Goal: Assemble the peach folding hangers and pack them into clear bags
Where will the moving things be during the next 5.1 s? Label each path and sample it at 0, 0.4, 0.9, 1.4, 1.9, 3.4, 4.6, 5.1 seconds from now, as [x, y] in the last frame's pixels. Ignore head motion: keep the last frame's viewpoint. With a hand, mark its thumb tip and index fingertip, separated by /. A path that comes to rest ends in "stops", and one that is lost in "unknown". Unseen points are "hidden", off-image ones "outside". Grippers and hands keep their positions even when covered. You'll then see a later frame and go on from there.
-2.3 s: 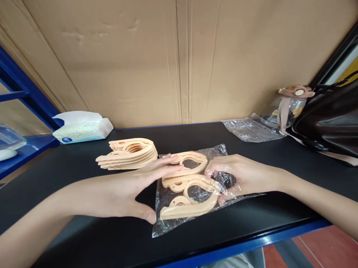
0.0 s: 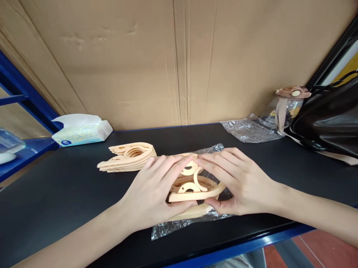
clear plastic bag: [199, 208] [199, 208] [200, 190] [201, 192] [199, 191] [201, 191] [205, 189] [216, 189]
peach folding hanger: [189, 212] [189, 212] [189, 212] [189, 212] [189, 200] [190, 201] [192, 203] [208, 200]
peach folding hanger: [187, 166] [187, 166] [187, 166] [187, 166] [189, 163] [189, 162] [190, 160] [193, 161]
peach folding hanger: [195, 179] [201, 177] [248, 155] [210, 171] [207, 172] [193, 176] [190, 175] [199, 173]
left hand: [193, 194]/[194, 159] [192, 194]/[192, 155] [172, 171]/[183, 166] [175, 175]/[186, 169] [173, 175]/[186, 167] [184, 186]/[188, 170] [191, 193]/[199, 169] [219, 206]/[220, 175]
right hand: [208, 198]/[196, 161] [208, 197]/[197, 156] [255, 166]/[231, 132] [221, 187]/[202, 145] [228, 180]/[206, 143] [215, 177]/[200, 148] [223, 157]/[216, 139] [226, 154]/[213, 135]

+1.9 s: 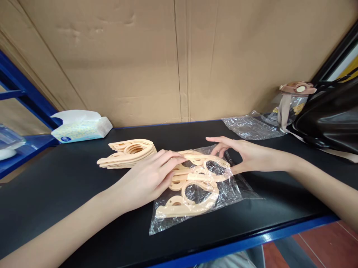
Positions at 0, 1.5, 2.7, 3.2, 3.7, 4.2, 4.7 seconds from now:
clear plastic bag: [199, 188] [200, 188] [205, 186] [217, 186] [216, 189] [209, 187] [202, 178]
peach folding hanger: [189, 197] [189, 199] [190, 200] [206, 197] [211, 201] [211, 198] hidden
peach folding hanger: [189, 159] [188, 159] [190, 157] [193, 157] [198, 157] [193, 158] [195, 158]
peach folding hanger: [207, 168] [192, 173] [189, 172] [198, 169] [205, 174] [206, 175] [198, 172]
left hand: [172, 172]/[186, 164] [184, 183]/[188, 167] [191, 190]/[199, 165] [220, 203]/[220, 172] [219, 209]/[224, 175] [219, 210]/[215, 151] [228, 215]/[244, 205]
right hand: [228, 177]/[206, 140] [216, 174]/[200, 144] [224, 154]/[217, 135] [227, 150]/[214, 131] [219, 151]/[208, 128] [217, 174]/[205, 133] [208, 178]/[198, 143]

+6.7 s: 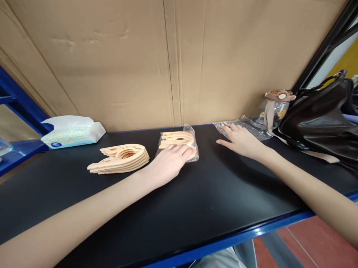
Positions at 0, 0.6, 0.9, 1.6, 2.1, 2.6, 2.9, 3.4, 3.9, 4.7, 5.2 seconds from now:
clear plastic bag: [179, 144] [180, 135] stops
clear plastic bag: [242, 129] [240, 179] [223, 197] [206, 193] [202, 184] [201, 187] [199, 187] [194, 187] [194, 190] [186, 188] [186, 190]
peach folding hanger: [120, 154] [120, 154] [120, 154] [120, 154] [120, 154] [120, 154] [120, 154] [120, 154] [120, 154] [120, 154] [125, 149]
left hand: [182, 157]/[192, 153] [195, 160]/[197, 155] [183, 186]/[190, 180] [177, 218]/[178, 165] [174, 203]/[172, 163] [171, 231]/[176, 166] [167, 228]/[174, 163] [173, 218]/[173, 155] [171, 220]/[174, 155] [125, 162]/[128, 138] unknown
right hand: [218, 140]/[219, 129] [213, 184]/[204, 180] [205, 179]/[195, 177] [206, 169]/[207, 179] [208, 196]/[189, 174] [208, 197]/[188, 173] [207, 199]/[185, 168] [204, 202]/[182, 162] [205, 189]/[185, 166] [214, 197]/[196, 166] [215, 191]/[198, 167]

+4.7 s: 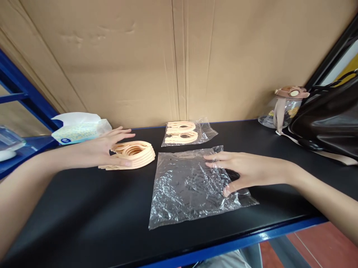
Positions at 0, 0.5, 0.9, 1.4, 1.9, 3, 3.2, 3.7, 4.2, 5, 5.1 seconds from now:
clear plastic bag: [196, 186] [196, 188] [195, 189] [196, 194] [196, 194] [196, 194] [196, 194] [197, 189] [198, 191] stops
peach folding hanger: [129, 150] [134, 145] [139, 141] [192, 177] [195, 165] [228, 154] [244, 151] [219, 165] [216, 166] [191, 166] [190, 166]
right hand: [226, 196]/[205, 164] [227, 190]/[207, 165] [229, 150]/[223, 158] [211, 180]/[223, 183] [211, 165]/[216, 172] [231, 170]/[215, 143] [248, 162]/[231, 144] [224, 179]/[213, 160] [231, 178]/[215, 149] [210, 169]/[201, 146] [208, 169]/[201, 145]

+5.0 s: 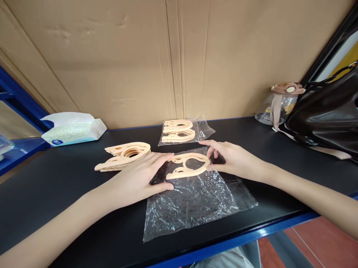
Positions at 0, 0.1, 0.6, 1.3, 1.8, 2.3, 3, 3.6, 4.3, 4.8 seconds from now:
clear plastic bag: [194, 194] [194, 194] [194, 192] [192, 188] [191, 187] [193, 186] [192, 194] [192, 194] [192, 194] [191, 188]
peach folding hanger: [188, 165] [186, 165] [178, 167] [176, 165] stops
peach folding hanger: [124, 153] [124, 153] [124, 153] [124, 153] [124, 153] [124, 152] [182, 170] [188, 165] [197, 172] [236, 156]
left hand: [173, 186]/[174, 157] [174, 186]/[175, 158] [175, 186]/[178, 157] [172, 185]/[171, 184] [163, 169]/[165, 151] [126, 163]/[124, 144] [179, 188]/[173, 156] [177, 186]/[172, 152] [185, 190]/[180, 157] [156, 177]/[157, 183]
right hand: [207, 168]/[198, 145] [205, 168]/[198, 144] [203, 168]/[194, 148] [205, 172]/[192, 150] [207, 169]/[193, 150] [211, 153]/[203, 141] [205, 193]/[193, 161] [205, 186]/[211, 167] [203, 192]/[193, 155] [246, 165]/[227, 144]

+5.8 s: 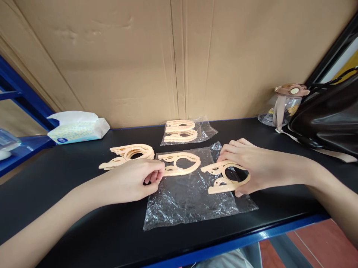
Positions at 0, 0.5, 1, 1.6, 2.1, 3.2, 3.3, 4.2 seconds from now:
peach folding hanger: [226, 176] [219, 184] [218, 186] [196, 195] [191, 197] [188, 194] [187, 195] [185, 198]
left hand: [151, 182]/[153, 186] [151, 183]/[154, 185] [146, 186]/[155, 186] [147, 188]/[154, 187] [151, 188]/[155, 186] [157, 172]/[158, 177] [158, 174]/[159, 178] [129, 163]/[134, 141]
right hand: [235, 195]/[224, 172] [230, 202]/[212, 175] [243, 198]/[225, 173] [228, 199]/[225, 184] [219, 197]/[225, 183] [216, 190]/[223, 176] [215, 189]/[222, 175] [219, 170]/[229, 166]

